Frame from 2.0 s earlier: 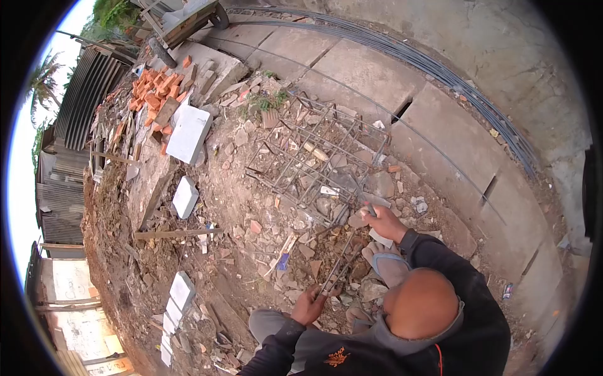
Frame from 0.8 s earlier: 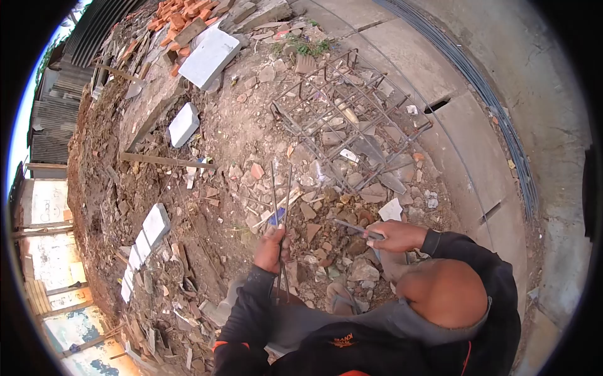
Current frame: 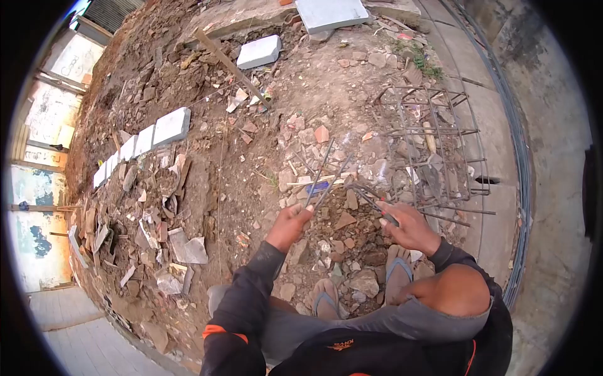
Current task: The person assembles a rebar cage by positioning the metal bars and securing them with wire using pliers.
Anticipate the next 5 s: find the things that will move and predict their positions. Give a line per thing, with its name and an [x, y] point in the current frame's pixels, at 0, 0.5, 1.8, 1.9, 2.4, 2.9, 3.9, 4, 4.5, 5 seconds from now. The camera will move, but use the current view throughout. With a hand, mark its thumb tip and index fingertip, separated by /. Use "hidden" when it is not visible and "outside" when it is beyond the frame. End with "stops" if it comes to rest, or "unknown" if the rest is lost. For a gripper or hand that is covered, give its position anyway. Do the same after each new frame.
pliers with red and black handles: [374, 204] [367, 198] [368, 100] [361, 148] [344, 154] [299, 133] [301, 122] [311, 126] [314, 134] [324, 117]
hooked rebar rod: [313, 188] [315, 191] [173, 180] [186, 178] [213, 176] [228, 179] [237, 170] [243, 173] [247, 165] [271, 190]
hooked rebar rod: [320, 198] [324, 199] [182, 178] [197, 177] [224, 176] [230, 176] [239, 167] [246, 171] [252, 162] [276, 189]
left hand: [312, 208]/[308, 218] [319, 212]/[318, 221] [177, 182]/[188, 192] [191, 180]/[202, 192] [221, 184]/[227, 196] [230, 191]/[229, 190] [242, 184]/[237, 180] [242, 186]/[238, 181] [247, 181]/[241, 177] [267, 197]/[263, 199]
right hand: [387, 224]/[381, 201] [380, 217]/[374, 194] [409, 106]/[400, 80] [399, 152]/[395, 127] [376, 175]/[382, 163] [346, 165]/[350, 138] [341, 137]/[342, 119] [349, 122]/[351, 107] [352, 146]/[358, 136] [343, 69]/[344, 65]

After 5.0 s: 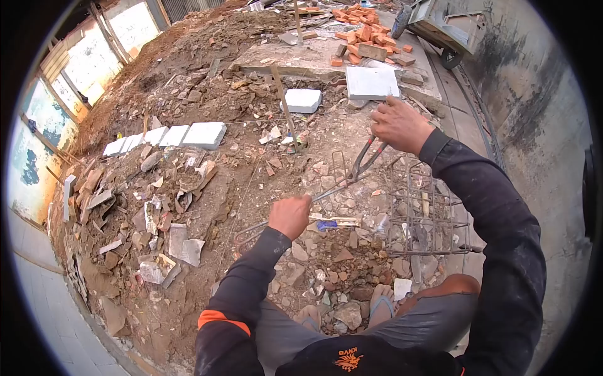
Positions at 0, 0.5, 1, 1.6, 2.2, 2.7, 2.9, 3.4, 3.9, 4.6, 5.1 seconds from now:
pliers with red and black handles: [366, 158] [374, 145] [387, 155] [357, 183] [353, 178] [358, 173] [365, 189] [366, 207] [375, 212] [368, 231] [361, 279]
hooked rebar rod: [311, 200] [299, 187] [295, 226] [287, 188] [289, 189] [291, 198] [292, 214] [281, 214] [293, 219] [277, 197] [284, 196]
hooked rebar rod: [315, 200] [304, 187] [298, 229] [294, 194] [296, 192] [295, 199] [296, 216] [286, 224] [296, 227] [279, 198] [285, 205]
left hand: [307, 204]/[302, 206] [303, 194]/[298, 196] [293, 231]/[292, 228] [290, 198]/[287, 207] [294, 196]/[287, 206] [294, 205]/[290, 202] [295, 219]/[290, 216] [280, 227]/[264, 227] [287, 232]/[273, 232] [276, 206]/[270, 209] [288, 193]/[289, 190]
right hand: [385, 131]/[386, 129] [403, 147]/[409, 140] [416, 157]/[422, 155] [379, 198]/[386, 192] [374, 194]/[384, 192] [385, 171]/[391, 168] [387, 180]/[398, 175] [385, 215]/[399, 216] [390, 220]/[405, 221] [395, 230]/[398, 228] [375, 291]/[379, 288]

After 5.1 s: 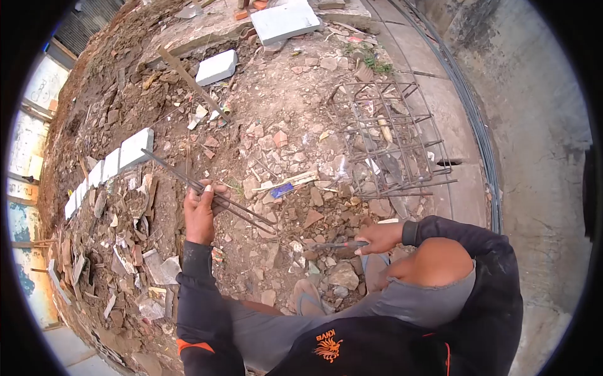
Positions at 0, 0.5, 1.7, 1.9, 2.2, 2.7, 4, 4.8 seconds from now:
pliers with red and black handles: [337, 246] [344, 246] [353, 254] stops
rebar cage: [388, 139] [388, 139] [400, 101] [395, 82] [369, 82] [327, 100] [317, 102] [317, 102]
hooked rebar rod: [209, 192] [244, 192] [267, 196] [267, 200] [271, 199] [269, 204] [309, 207] [404, 165]
hooked rebar rod: [215, 201] [243, 199] [266, 203] [266, 207] [270, 209] [273, 211] [310, 209] [335, 213]
left hand: [211, 187]/[212, 182] [244, 187]/[244, 185] [261, 187]/[260, 188] [262, 190]/[263, 191] [261, 189]/[262, 187] [266, 197]/[269, 193] [304, 198]/[309, 197] [331, 205]/[333, 210]
right hand: [358, 255]/[362, 247] [361, 240]/[364, 230] [418, 78]/[409, 82] [406, 48]/[394, 53] [371, 35]/[361, 39] [302, 76]/[302, 82] [368, 227]/[366, 214] [472, 179]/[472, 185]

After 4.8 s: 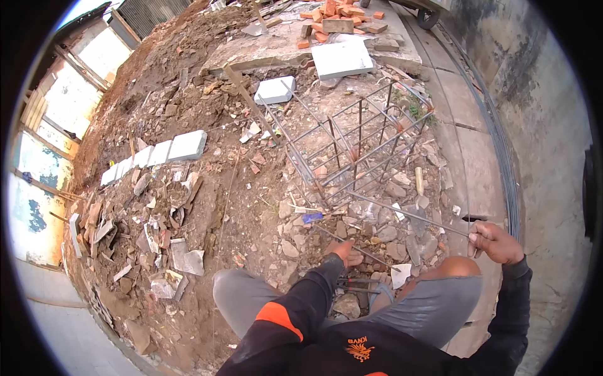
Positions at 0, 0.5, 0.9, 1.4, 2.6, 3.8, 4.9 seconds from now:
rebar cage: [356, 146] [361, 140] [369, 139] [370, 150] [372, 148] [376, 143] [382, 147]
hooked rebar rod: [415, 216] [325, 194] [340, 164] [333, 181] [329, 185] [356, 166] [350, 181]
left hand: [352, 240]/[353, 245] [302, 161]/[316, 169] [352, 163]/[364, 179] [315, 192]/[339, 191] [337, 192]/[333, 190] [373, 172]/[368, 171] [372, 195]/[369, 189]
right hand: [472, 237]/[472, 244] [357, 204]/[356, 208] [370, 196]/[373, 202] [365, 212]/[366, 213] [347, 216]/[345, 208] [387, 191]/[379, 178] [393, 217]/[388, 205]

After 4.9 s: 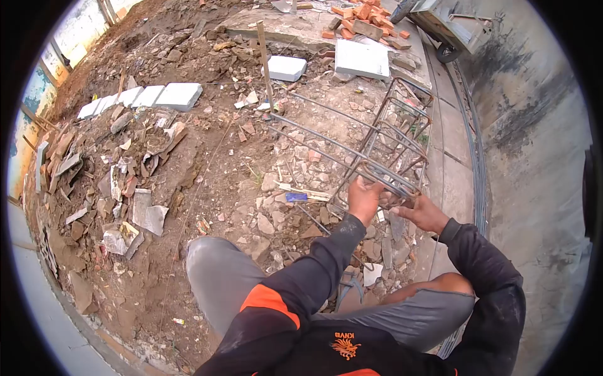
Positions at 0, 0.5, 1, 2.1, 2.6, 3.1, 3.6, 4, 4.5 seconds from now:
rebar cage: [388, 146] [376, 147] [369, 154] [391, 138] [392, 139] [383, 137] [377, 132] [369, 136] [385, 140]
hooked rebar rod: [363, 164] [352, 168] [349, 167] [342, 165] [346, 168] [337, 168] [333, 168] [322, 174] [343, 176]
left hand: [382, 182]/[378, 177] [379, 180]/[373, 178] [378, 179]/[372, 175] [373, 179]/[373, 177] [359, 179]/[361, 178] [346, 180]/[349, 179] [345, 177]/[349, 177] [335, 188]/[328, 182] [376, 202]/[376, 191]
right hand: [396, 208]/[391, 197] [390, 209]/[386, 188] [390, 206]/[386, 188] [397, 200]/[383, 195] [390, 198]/[376, 194] [382, 197]/[369, 195] [382, 194]/[370, 189] [372, 198]/[361, 197] [387, 198]/[373, 199]

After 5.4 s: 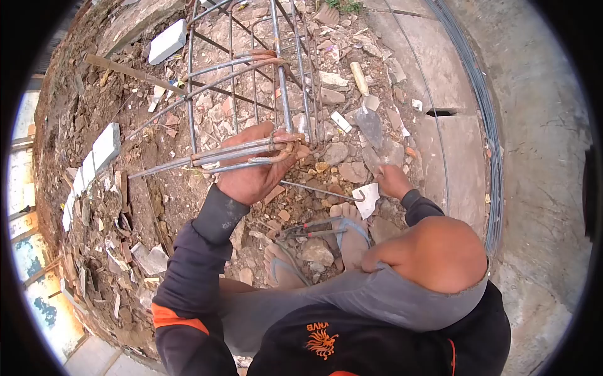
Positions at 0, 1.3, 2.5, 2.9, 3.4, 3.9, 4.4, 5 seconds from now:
rebar cage: [250, 70] [248, 71] [230, 78] [220, 75] [228, 68] [234, 57] stops
hooked rebar rod: [219, 158] [215, 156] [204, 159] [198, 166] [195, 168] [198, 165] stops
thin tie wire: hidden [339, 167] hidden [356, 126] [293, 131] [290, 136] [289, 134] [288, 142]
left hand: [295, 151]/[289, 134] [309, 149]/[301, 132] [298, 156]/[290, 136] [294, 162]/[288, 138] [296, 161]/[292, 140] [273, 165]/[285, 128] [276, 155]/[285, 137] [276, 155]/[283, 139]
right hand: [377, 176]/[378, 173] [337, 167]/[344, 173] [433, 191]/[431, 180] [381, 140]/[371, 132] [306, 141]/[301, 141] [312, 144]/[296, 142] [309, 145]/[294, 142] [287, 177]/[291, 137]

